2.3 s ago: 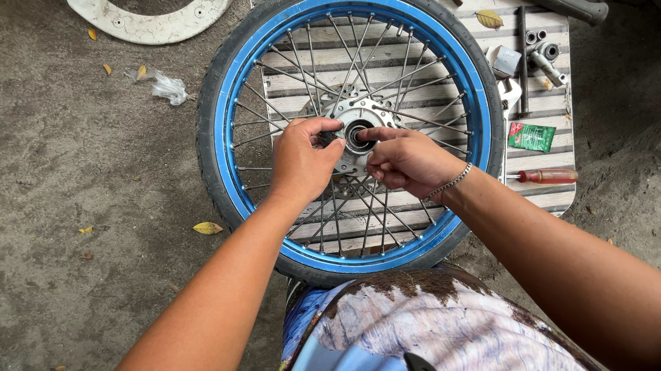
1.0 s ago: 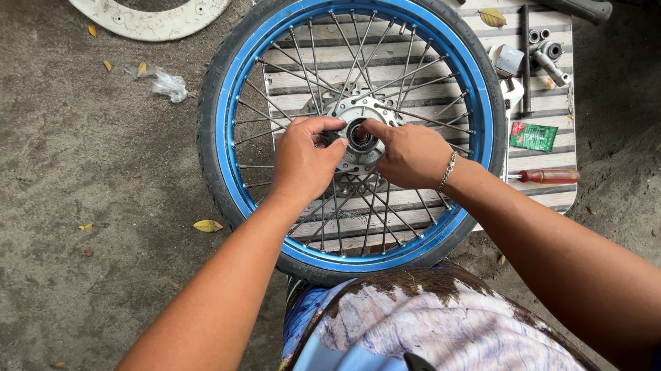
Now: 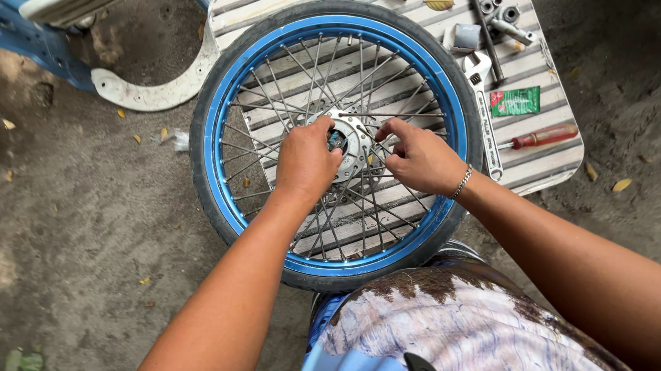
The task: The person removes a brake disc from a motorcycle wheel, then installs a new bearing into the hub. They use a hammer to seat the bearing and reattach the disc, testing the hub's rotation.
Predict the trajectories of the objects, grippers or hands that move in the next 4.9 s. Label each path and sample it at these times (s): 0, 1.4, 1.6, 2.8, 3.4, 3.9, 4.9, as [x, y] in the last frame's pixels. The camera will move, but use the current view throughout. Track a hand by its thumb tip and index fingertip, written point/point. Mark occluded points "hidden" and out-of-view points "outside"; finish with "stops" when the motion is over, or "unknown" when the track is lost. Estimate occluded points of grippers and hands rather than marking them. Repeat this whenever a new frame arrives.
small plastic bearing packet: [336, 140] [340, 133] [342, 135] [363, 130] [451, 112] [522, 52] [527, 43]
left hand: [340, 152]/[332, 124] [337, 144]/[331, 130] [338, 146]/[333, 130] [378, 145]/[358, 106] [437, 128]/[424, 111] [412, 139]/[400, 126] [348, 199]/[342, 167]
right hand: [394, 159]/[382, 139] [388, 162]/[376, 142] [391, 160]/[379, 140] [384, 135]/[376, 136] [471, 107]/[463, 108] [532, 51]/[535, 48] [409, 152]/[413, 151]

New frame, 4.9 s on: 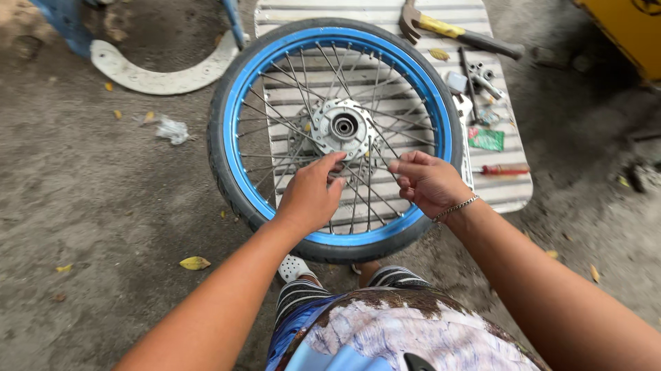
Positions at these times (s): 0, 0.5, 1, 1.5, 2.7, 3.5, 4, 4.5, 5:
blue-rimmed motorcycle wheel: [339, 135] [339, 135] [337, 140] [372, 129] [420, 91] [392, 89] [365, 122] [348, 133] [339, 130]
left hand: [342, 180]/[343, 153] [343, 248]/[337, 203] [319, 236]/[337, 201] [364, 241]/[381, 154] [343, 111]/[330, 98] [309, 55]/[307, 51] [308, 105]/[308, 90] [302, 130]/[292, 113] [306, 130]/[301, 120]
right hand: [396, 160]/[399, 162] [379, 218]/[380, 199] [366, 241]/[365, 194] [421, 219]/[413, 170] [606, 35]/[587, 53] [574, 84]/[524, 89] [473, 175]/[464, 172] [414, 216]/[406, 214] [411, 216]/[403, 220]

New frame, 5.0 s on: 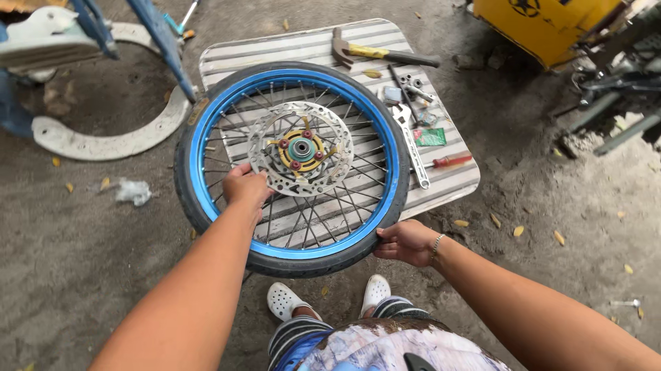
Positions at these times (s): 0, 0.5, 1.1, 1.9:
red-handled screwdriver: [448, 162] [448, 162] [434, 161] [407, 133]
left hand: [266, 171]/[260, 163] [295, 165]/[285, 149] [314, 170]/[299, 157] [303, 178]/[289, 161]
right hand: [379, 229]/[373, 235] [433, 163]/[437, 155] [442, 164]/[428, 170] [402, 141]/[392, 141]

